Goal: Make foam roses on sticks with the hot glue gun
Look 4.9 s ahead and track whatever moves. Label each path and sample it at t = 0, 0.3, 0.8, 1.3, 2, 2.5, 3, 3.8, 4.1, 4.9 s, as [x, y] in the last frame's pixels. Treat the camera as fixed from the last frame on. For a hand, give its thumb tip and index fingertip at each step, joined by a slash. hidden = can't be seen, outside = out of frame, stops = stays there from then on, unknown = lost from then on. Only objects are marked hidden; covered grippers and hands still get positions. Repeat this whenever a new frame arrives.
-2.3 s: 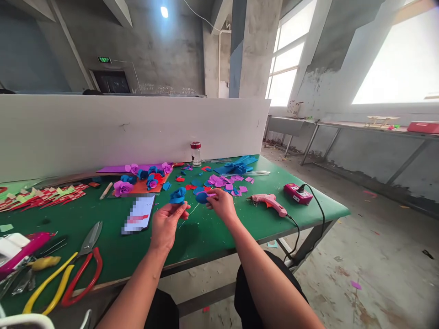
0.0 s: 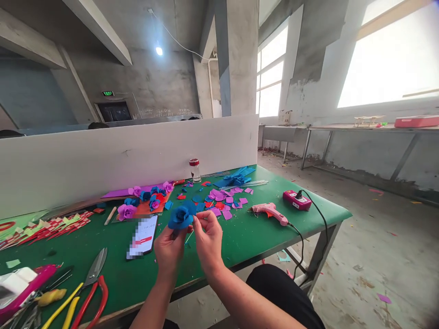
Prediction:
blue foam rose on a stick: [180, 218] [179, 222] [182, 224] [181, 219] [176, 217] [184, 217] [185, 220] [184, 226] [184, 226] [171, 207]
blue foam petal: [190, 209] [188, 209] [183, 214] [192, 207] [196, 206] [195, 210] [192, 213] [190, 218] [190, 218] [201, 224]
left hand: [190, 224]/[187, 222] [185, 229]/[183, 233] [182, 230]/[185, 229] [187, 227]/[187, 224] [185, 223]/[185, 224] [188, 224]/[187, 228] [182, 228]/[185, 232] [182, 231]/[187, 230] [184, 231]/[187, 229] [177, 220]/[179, 222]
right hand: [193, 216]/[196, 221] [189, 221]/[192, 219] [189, 220]/[190, 223] [194, 216]/[199, 218] [201, 211]/[201, 218] [194, 218]/[192, 225] [200, 218]/[199, 224] [198, 219]/[195, 231] [198, 220]/[198, 233] [205, 215]/[209, 224]

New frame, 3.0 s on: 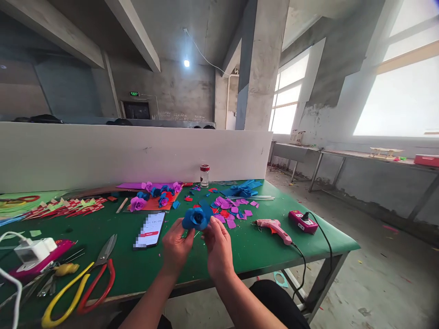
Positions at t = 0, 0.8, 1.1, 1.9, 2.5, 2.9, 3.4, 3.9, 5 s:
blue foam rose on a stick: [196, 218] [196, 224] [196, 224] [187, 204] [208, 216] [213, 219] [215, 216] [206, 212] [216, 223]
blue foam petal: [207, 213] [205, 217] [205, 217] [212, 224] [218, 243] [219, 247] [215, 237] [210, 235] [215, 251]
pink hot glue gun: [274, 228] [274, 228] [274, 228] [274, 228] [274, 228] [277, 225] [274, 219] [257, 232] [250, 230]
left hand: [194, 225]/[195, 230] [193, 228]/[197, 229] [195, 228]/[197, 228] [191, 217]/[192, 219] [221, 235]/[215, 237] [225, 241]/[215, 240] [223, 231]/[215, 230] [215, 228]/[206, 229] [220, 243]/[215, 243]
right hand: [212, 218]/[209, 224] [211, 219]/[206, 230] [210, 220]/[208, 232] [216, 217]/[217, 227] [242, 223]/[242, 228] [282, 231]/[289, 237] [282, 225]/[283, 228] [272, 236]/[262, 227] [254, 245]/[253, 240]

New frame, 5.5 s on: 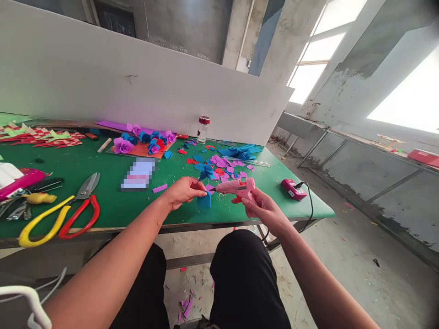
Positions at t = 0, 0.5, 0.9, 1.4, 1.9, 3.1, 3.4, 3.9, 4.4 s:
blue foam rose on a stick: [205, 172] [203, 179] [202, 177] [191, 169] [180, 161] [195, 179] [198, 182] stops
blue foam petal: [204, 200] [196, 205] [199, 204] [196, 206] stops
pink hot glue gun: [239, 188] [224, 195] [226, 193] [239, 187] [247, 183] [226, 194] [219, 198] [215, 200] [214, 199]
left hand: [208, 195]/[203, 194] [196, 200]/[196, 198] [201, 198]/[200, 196] [191, 192]/[189, 187] [185, 182]/[184, 182] [194, 198]/[190, 196] stops
right hand: [242, 197]/[235, 192] [227, 206]/[225, 200] [229, 204]/[228, 200] [241, 196]/[240, 195] [250, 191]/[249, 194] [229, 203]/[228, 201] [224, 209]/[223, 205] [222, 210]/[226, 210] [222, 210]/[225, 210]

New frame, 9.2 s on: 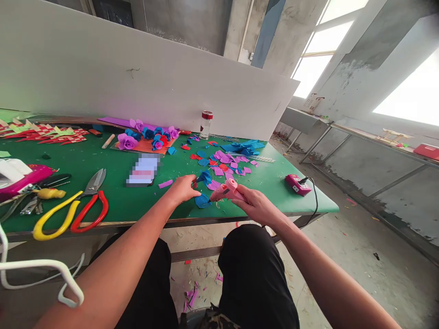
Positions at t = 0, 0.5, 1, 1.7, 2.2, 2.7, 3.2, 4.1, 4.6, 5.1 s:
blue foam rose on a stick: [204, 177] [204, 177] [205, 178] [205, 178] [205, 177] [203, 175] [188, 161] stops
pink hot glue gun: [226, 190] [230, 186] [223, 191] [221, 191] [226, 188] [239, 183] [225, 182] [226, 180] [232, 185] [235, 183]
left hand: [198, 194]/[196, 188] [198, 194]/[196, 188] [198, 194]/[197, 189] [198, 194]/[197, 189] [198, 194]/[196, 189] [198, 190]/[194, 186] [189, 174]/[183, 173] stops
right hand: [233, 199]/[233, 199] [237, 196]/[237, 198] [230, 199]/[229, 199] [228, 199]/[231, 201] [233, 197]/[232, 195] [244, 193]/[240, 193] [235, 192]/[231, 187] [237, 194]/[231, 189] [236, 195]/[239, 201] [240, 193]/[240, 197]

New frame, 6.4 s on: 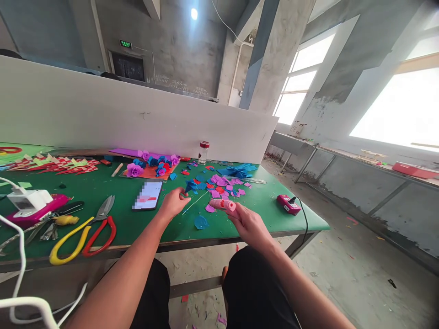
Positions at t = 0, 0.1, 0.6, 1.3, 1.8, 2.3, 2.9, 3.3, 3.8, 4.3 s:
pink hot glue gun: [224, 206] [220, 207] [218, 208] [222, 207] [223, 209] [224, 209] [232, 209] stops
right hand: [230, 215]/[229, 215] [229, 217]/[227, 217] [231, 216]/[229, 217] [230, 213]/[228, 215] [233, 213]/[232, 216] [234, 216]/[230, 217] [237, 219]/[231, 208] [238, 221]/[231, 212] [238, 219]/[230, 211] [235, 217]/[232, 217]

